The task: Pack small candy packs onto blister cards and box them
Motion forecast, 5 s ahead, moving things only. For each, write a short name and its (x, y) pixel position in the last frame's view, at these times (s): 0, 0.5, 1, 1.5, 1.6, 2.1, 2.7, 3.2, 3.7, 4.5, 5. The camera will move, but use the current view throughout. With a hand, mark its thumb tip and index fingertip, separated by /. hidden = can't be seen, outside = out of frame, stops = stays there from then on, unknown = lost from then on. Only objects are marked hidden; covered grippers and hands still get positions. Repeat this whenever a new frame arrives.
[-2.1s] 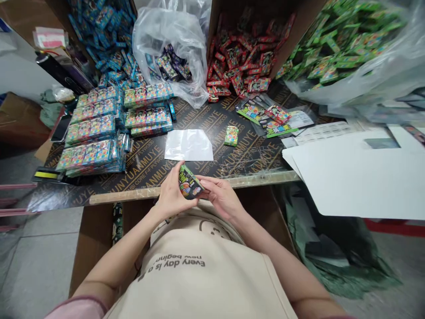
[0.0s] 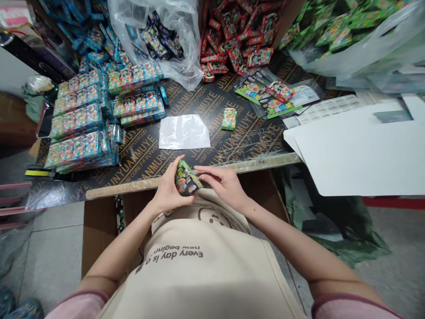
black and green printed candy pouch: (186, 181) (187, 186) (175, 229) (179, 187) (183, 185) (179, 196) (179, 200) (177, 208) (174, 212) (169, 212) (154, 220)
green candy pack: (191, 175) (191, 177) (189, 178) (187, 179) (189, 177) (195, 184) (198, 191) (200, 196) (195, 201) (189, 201) (184, 210)
left hand: (193, 194)/(186, 157) (193, 201)/(191, 161) (171, 248)/(204, 213) (189, 203)/(181, 160) (194, 198)/(177, 160) (204, 195)/(188, 197) (195, 189)/(193, 196) (196, 198)/(191, 205) (190, 204)/(187, 212) (183, 202)/(181, 211) (178, 209)/(178, 215)
right hand: (198, 177)/(191, 172) (199, 185)/(192, 185) (201, 220)/(203, 228) (199, 168)/(195, 163) (194, 179)/(189, 173) (193, 193)/(189, 171) (193, 197)/(192, 173) (197, 204)/(192, 178) (194, 206)/(189, 183) (190, 196)/(189, 195) (187, 212)/(181, 206)

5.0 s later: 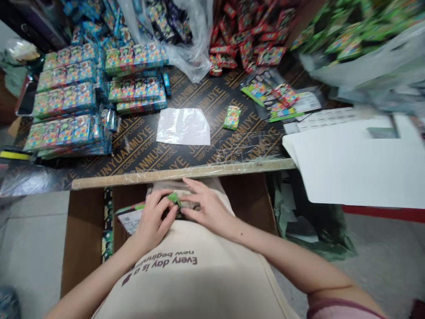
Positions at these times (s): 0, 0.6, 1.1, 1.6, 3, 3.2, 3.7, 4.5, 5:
black and green printed candy pouch: (147, 215) (156, 210) (162, 171) (176, 163) (171, 160) (171, 152) (173, 161) (164, 172) (165, 209)
green candy pack: (178, 206) (237, 157) (247, 134) stops
blue candy pack: hidden hidden hidden hidden hidden hidden hidden (197, 90) (204, 160)
left hand: (174, 206)/(173, 212) (180, 199)/(176, 208) (184, 158)/(179, 166) (199, 149)/(197, 155) (200, 149)/(195, 152) (186, 131)/(186, 141) (209, 155)/(201, 147) (190, 154)/(179, 154) (180, 203)/(168, 198)
right hand: (182, 210)/(176, 203) (242, 161)/(243, 158) (267, 90)/(272, 81) (201, 68)/(200, 62) unknown

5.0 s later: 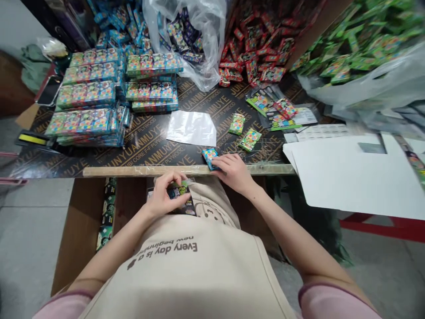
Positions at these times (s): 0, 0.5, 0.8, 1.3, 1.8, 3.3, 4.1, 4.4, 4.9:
black and green printed candy pouch: (175, 198) (178, 209) (179, 208) (182, 178) (174, 192) (196, 178) (196, 180) (194, 184) (191, 171)
blue candy pack: (211, 158) (211, 158) (212, 161) (221, 157) (224, 154) (225, 160) (219, 164) (214, 173) (208, 155)
left hand: (189, 193)/(179, 187) (190, 231)/(179, 232) (191, 231)/(176, 238) (181, 183)/(185, 183) (189, 177)/(190, 166) (216, 148)/(207, 149) (205, 147)/(203, 157) (201, 166)/(198, 167) (182, 148)/(180, 149)
right hand: (213, 167)/(212, 161) (209, 159)/(213, 148) (209, 164)/(213, 147) (224, 156)/(226, 140) (230, 154)/(233, 135) (230, 162)/(224, 137) (227, 165)/(220, 159) (225, 175)/(220, 166) (223, 158)/(208, 144)

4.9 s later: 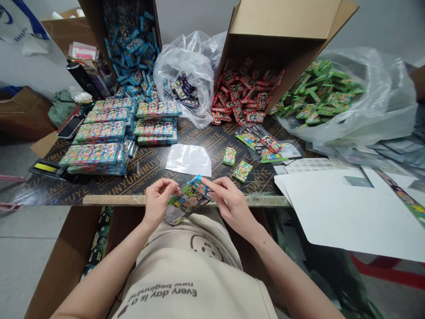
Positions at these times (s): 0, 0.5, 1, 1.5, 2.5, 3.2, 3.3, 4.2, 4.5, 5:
black and green printed candy pouch: (184, 203) (179, 203) (177, 202) (179, 200) (178, 206) (174, 207) (175, 208) (173, 210) (172, 210) (175, 212)
blue candy pack: (199, 188) (200, 177) (187, 181) (185, 186) (182, 186) (177, 191) (178, 192) (175, 194) (176, 194) (176, 206)
left hand: (176, 181)/(175, 181) (182, 193)/(182, 194) (177, 190)/(178, 191) (179, 190)/(181, 191) (172, 182)/(173, 182) (175, 190)/(172, 188) (174, 193)/(173, 192) (171, 197)/(166, 200) (171, 199)/(166, 200) (177, 214)/(174, 198)
right hand: (212, 191)/(199, 179) (210, 183)/(205, 169) (202, 187)/(193, 173) (199, 186)/(186, 177) (190, 183)/(187, 177) (180, 188)/(182, 186) (182, 190)/(182, 190) (173, 191)/(172, 185) (178, 181)/(173, 178) (197, 182)/(178, 185)

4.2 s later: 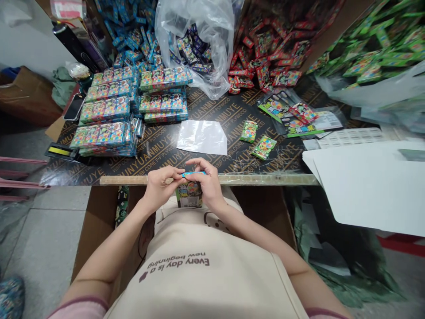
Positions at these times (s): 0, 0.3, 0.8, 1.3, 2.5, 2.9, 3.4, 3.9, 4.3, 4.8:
black and green printed candy pouch: (189, 191) (189, 191) (192, 194) (191, 203) (198, 205) (196, 199) (200, 201) (197, 199) (195, 201) (197, 198)
blue candy pack: (191, 175) (192, 175) (192, 187) (195, 198) (202, 198) (201, 192) (203, 193) (196, 194) (191, 194) (197, 191)
left hand: (187, 178)/(182, 182) (187, 180)/(181, 182) (194, 195)/(190, 179) (194, 204)/(194, 189) (190, 214)/(201, 213) (187, 204)/(198, 203) (192, 200)/(197, 203) (194, 199)/(195, 210) (191, 200)/(193, 211) (188, 196)/(191, 204)
right hand: (188, 172)/(187, 166) (194, 161)/(188, 158) (217, 162)/(193, 166) (201, 205)/(200, 191) (206, 210)/(199, 216) (206, 199)/(204, 202) (207, 203)/(204, 206) (201, 196)/(207, 204) (195, 197)/(206, 207) (202, 200)/(207, 207)

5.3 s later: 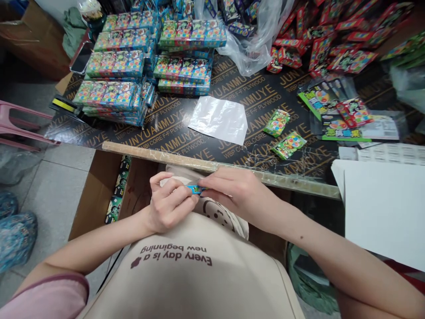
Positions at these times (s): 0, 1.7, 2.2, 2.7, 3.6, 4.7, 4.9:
black and green printed candy pouch: (196, 193) (193, 170) (193, 168) (193, 166) (198, 160) (195, 167) (197, 168)
green candy pack: (290, 144) (307, 144) (291, 143) stops
blue candy pack: (194, 190) hidden hidden hidden (209, 137) (195, 148) (195, 150)
left hand: (194, 191)/(194, 203) (198, 136)/(192, 138) unknown
right hand: (203, 190)/(200, 191) (285, 147)/(286, 139) (373, 157)/(363, 157) (363, 158)/(358, 158) (342, 113)/(336, 118) (203, 148)/(206, 150) (202, 147)/(205, 149)

